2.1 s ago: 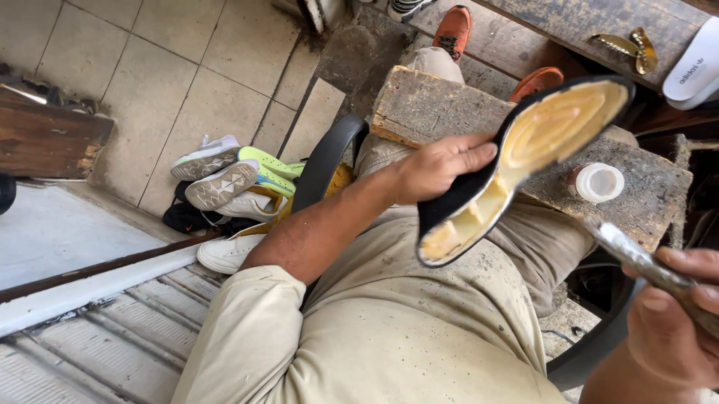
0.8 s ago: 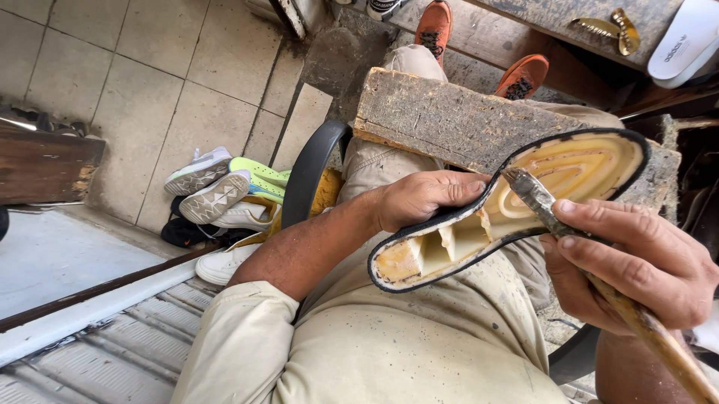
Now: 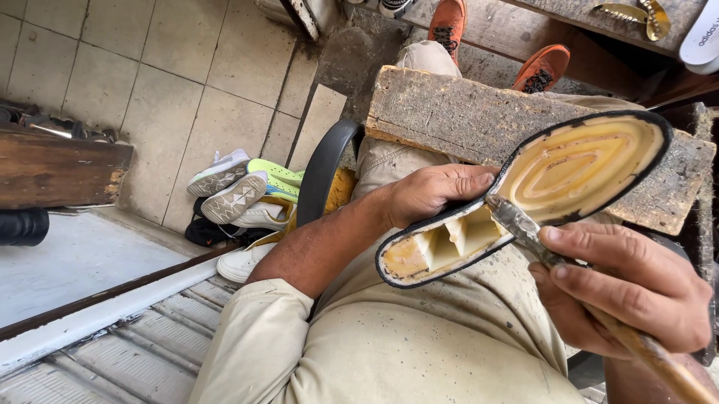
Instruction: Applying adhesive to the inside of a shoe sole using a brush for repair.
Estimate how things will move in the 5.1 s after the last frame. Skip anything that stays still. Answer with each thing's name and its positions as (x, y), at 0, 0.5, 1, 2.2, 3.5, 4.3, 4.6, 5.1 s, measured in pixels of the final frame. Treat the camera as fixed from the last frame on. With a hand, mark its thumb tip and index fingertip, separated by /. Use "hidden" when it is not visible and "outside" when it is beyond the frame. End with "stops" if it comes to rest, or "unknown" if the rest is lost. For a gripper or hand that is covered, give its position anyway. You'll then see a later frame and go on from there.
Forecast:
black-edged wedge shoe sole: (517, 200) (516, 188) (517, 174) (475, 131) (573, 112) (574, 102) (569, 104) (561, 104)
wooden-handled glue brush: (612, 320) (571, 319) (573, 311) outside (662, 247) (678, 207) (666, 212) (631, 267)
left hand: (490, 180)/(521, 182) (491, 168)/(523, 175) (491, 154)/(518, 153) (426, 179)/(443, 110) (520, 179)/(522, 118) (527, 176)/(521, 111) (527, 177)/(519, 112) (515, 177)/(518, 111)
right hand: (535, 261)/(558, 272) (507, 274)/(536, 281) (518, 266)/(546, 277) (653, 158)/(674, 154) (590, 215)/(643, 212) (625, 169)/(671, 181) (604, 173)/(641, 185) (548, 211)/(596, 223)

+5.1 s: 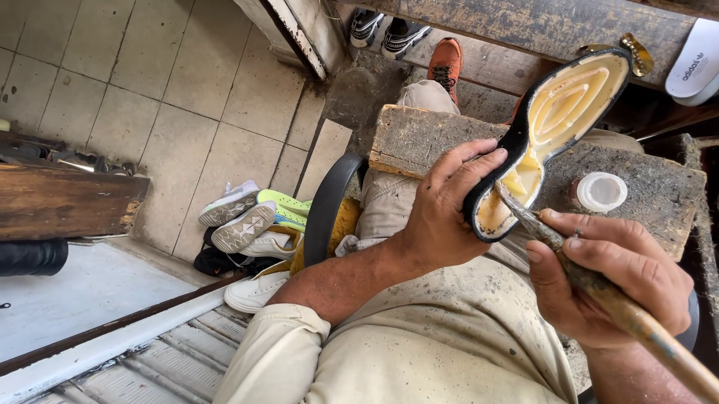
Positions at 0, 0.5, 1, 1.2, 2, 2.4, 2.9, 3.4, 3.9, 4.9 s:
black-edged wedge shoe sole: (539, 146) (535, 152) (539, 169) (545, 161) (548, 156) (554, 157) (545, 158) (545, 168) (556, 203) (525, 243)
wooden-handled glue brush: (612, 297) (602, 307) (600, 312) (633, 267) (644, 226) (667, 203) (648, 250) (624, 278) (621, 277) (635, 277)
left hand: (504, 211)/(501, 152) (489, 210)/(500, 154) (493, 215)/(507, 164) (492, 213)/(507, 161) (514, 215)/(508, 157) (513, 215)/(510, 162) (508, 215)/(508, 159) (499, 223)/(509, 165) (513, 249)/(520, 192) (486, 262)/(499, 218)
right hand: (533, 244)/(578, 255) (522, 247)/(560, 257) (522, 271)/(547, 267) (555, 269)/(592, 252) (593, 206)/(639, 208) (610, 182)/(648, 187) (579, 228)/(631, 227) (550, 252)/(589, 250) (550, 258)/(587, 254) (551, 257)/(592, 258)

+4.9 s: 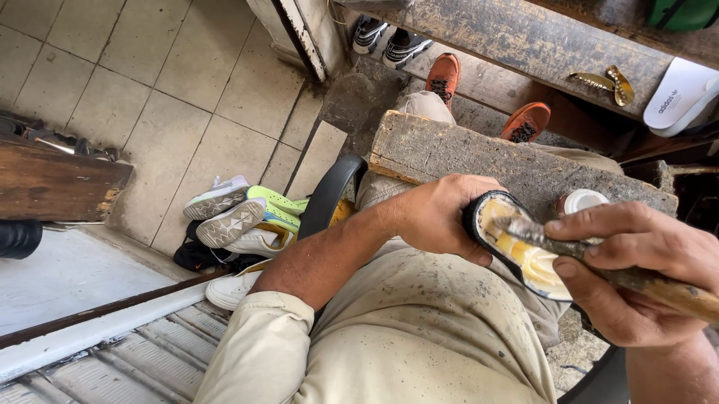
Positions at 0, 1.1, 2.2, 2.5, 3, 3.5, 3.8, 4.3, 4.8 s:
black-edged wedge shoe sole: (526, 247) (561, 190) (559, 186) (554, 190) (552, 201) (522, 245) (521, 267) (458, 271) (477, 262)
wooden-handled glue brush: (635, 278) (636, 287) (662, 262) (640, 284) (615, 293) (619, 297) (642, 293) outside outside
left hand: (487, 264)/(502, 222) (511, 225)/(522, 173) (495, 223)/(520, 175) (504, 226)/(521, 176) (499, 233)/(520, 186) (489, 266)/(523, 213) (462, 255)/(499, 224) (412, 234)/(467, 228) (435, 214)/(506, 198)
right hand: (556, 258)/(595, 260) (559, 238)/(595, 246) (597, 221)/(636, 233) (569, 240)/(605, 250) (546, 258)/(581, 263) (540, 267)/(571, 270) (565, 281)/(585, 267) (648, 258)/(688, 213) (617, 208)/(623, 202)

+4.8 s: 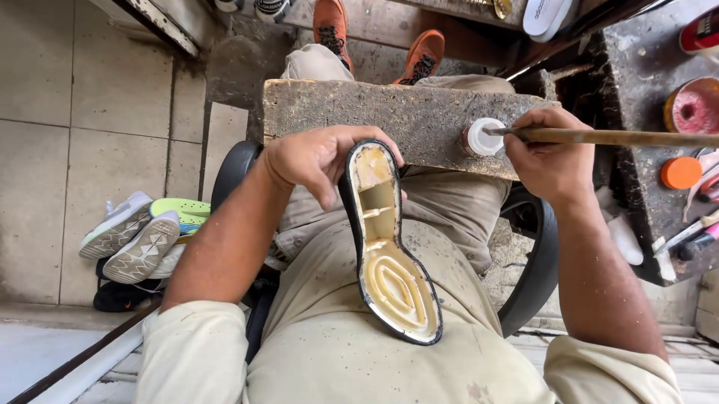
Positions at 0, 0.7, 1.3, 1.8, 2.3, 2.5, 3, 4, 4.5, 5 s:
black-edged wedge shoe sole: (385, 245) (372, 217) (335, 170) (372, 218) (385, 233) (383, 236) (388, 235) (430, 208) (437, 187) (438, 178)
wooden-handled glue brush: (612, 137) (648, 138) (610, 157) (641, 200) (550, 203) (552, 200) (560, 227) (566, 246) (588, 237) (563, 244)
left hand: (324, 208)/(399, 163) (351, 84)/(400, 109) (323, 64)/(363, 105) (406, 84)/(410, 113) (441, 98)/(456, 139) (437, 96)/(456, 148) (434, 88)/(428, 138) (401, 92)/(431, 113) (389, 112)/(417, 96) (386, 117)/(408, 93)
right hand: (512, 134)/(516, 127) (541, 125)/(570, 124) (543, 135)/(564, 130) (621, 218)/(692, 199) (479, 193)/(522, 185) (476, 191)/(521, 181) (477, 187)/(523, 187) (488, 192)/(553, 204) (514, 190)/(601, 203) (493, 193)/(570, 210)

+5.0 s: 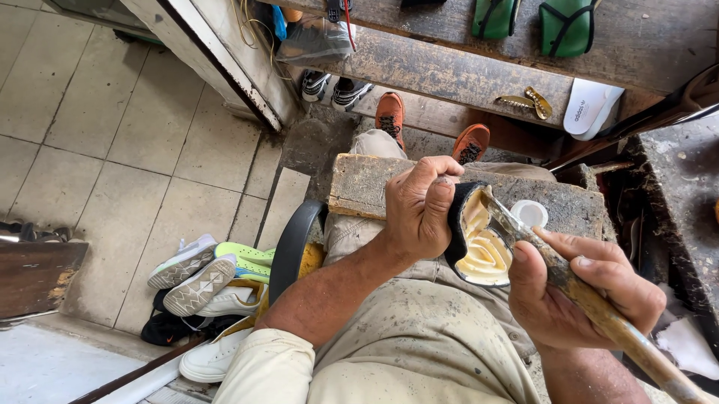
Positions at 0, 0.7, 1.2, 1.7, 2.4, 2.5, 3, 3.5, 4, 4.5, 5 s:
black-edged wedge shoe sole: (480, 236) (466, 252) (453, 269) (445, 270) (428, 282) (429, 282) (432, 282) (428, 286) (426, 288) (424, 287) (429, 280)
wooden-handled glue brush: (590, 301) (569, 300) (573, 299) (576, 291) (599, 267) (601, 272) (598, 285) (598, 244) (588, 280) (558, 279) (535, 303)
left hand: (442, 185)/(459, 171) (442, 173)/(464, 181) (452, 157)/(470, 184) (468, 145)/(470, 185) (481, 153)/(472, 205) (480, 155)/(485, 211) (478, 161)/(473, 207) (471, 166)/(450, 197) (469, 169)/(458, 210) (466, 175)/(475, 213) (463, 171)/(460, 203)
right hand: (527, 252)/(595, 272) (504, 270)/(574, 278) (500, 263)/(567, 271) (501, 254)/(567, 259) (527, 247)/(564, 246) (532, 251)/(574, 254) (518, 234)/(563, 246) (542, 219)/(626, 237) (516, 251)/(551, 248) (511, 262)/(532, 266) (482, 283)/(506, 290)

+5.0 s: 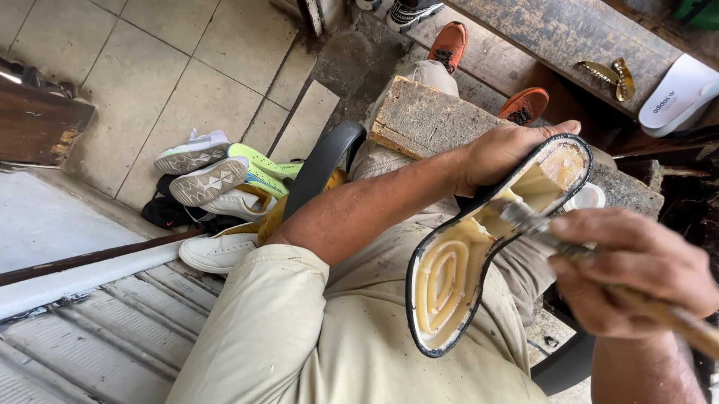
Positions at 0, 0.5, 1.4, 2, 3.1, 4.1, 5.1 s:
black-edged wedge shoe sole: (485, 236) (481, 245) (478, 247) (485, 244) (495, 237) (451, 203) (485, 219)
wooden-handled glue brush: (624, 290) (679, 244) (699, 278) outside (684, 275) (705, 241) (594, 285)
left hand: (578, 125)/(554, 161) (576, 137)/(583, 159) (580, 137)/(560, 193) (573, 128)/(543, 162) (570, 116)/(535, 154) (503, 99)/(488, 122) (538, 138)/(527, 165)
right hand: (560, 254)/(591, 269) (616, 210)/(653, 223) (622, 223)/(658, 242) (664, 201)/outside (597, 222)/(637, 233) (612, 204)/(624, 199) (553, 276)/(587, 268)

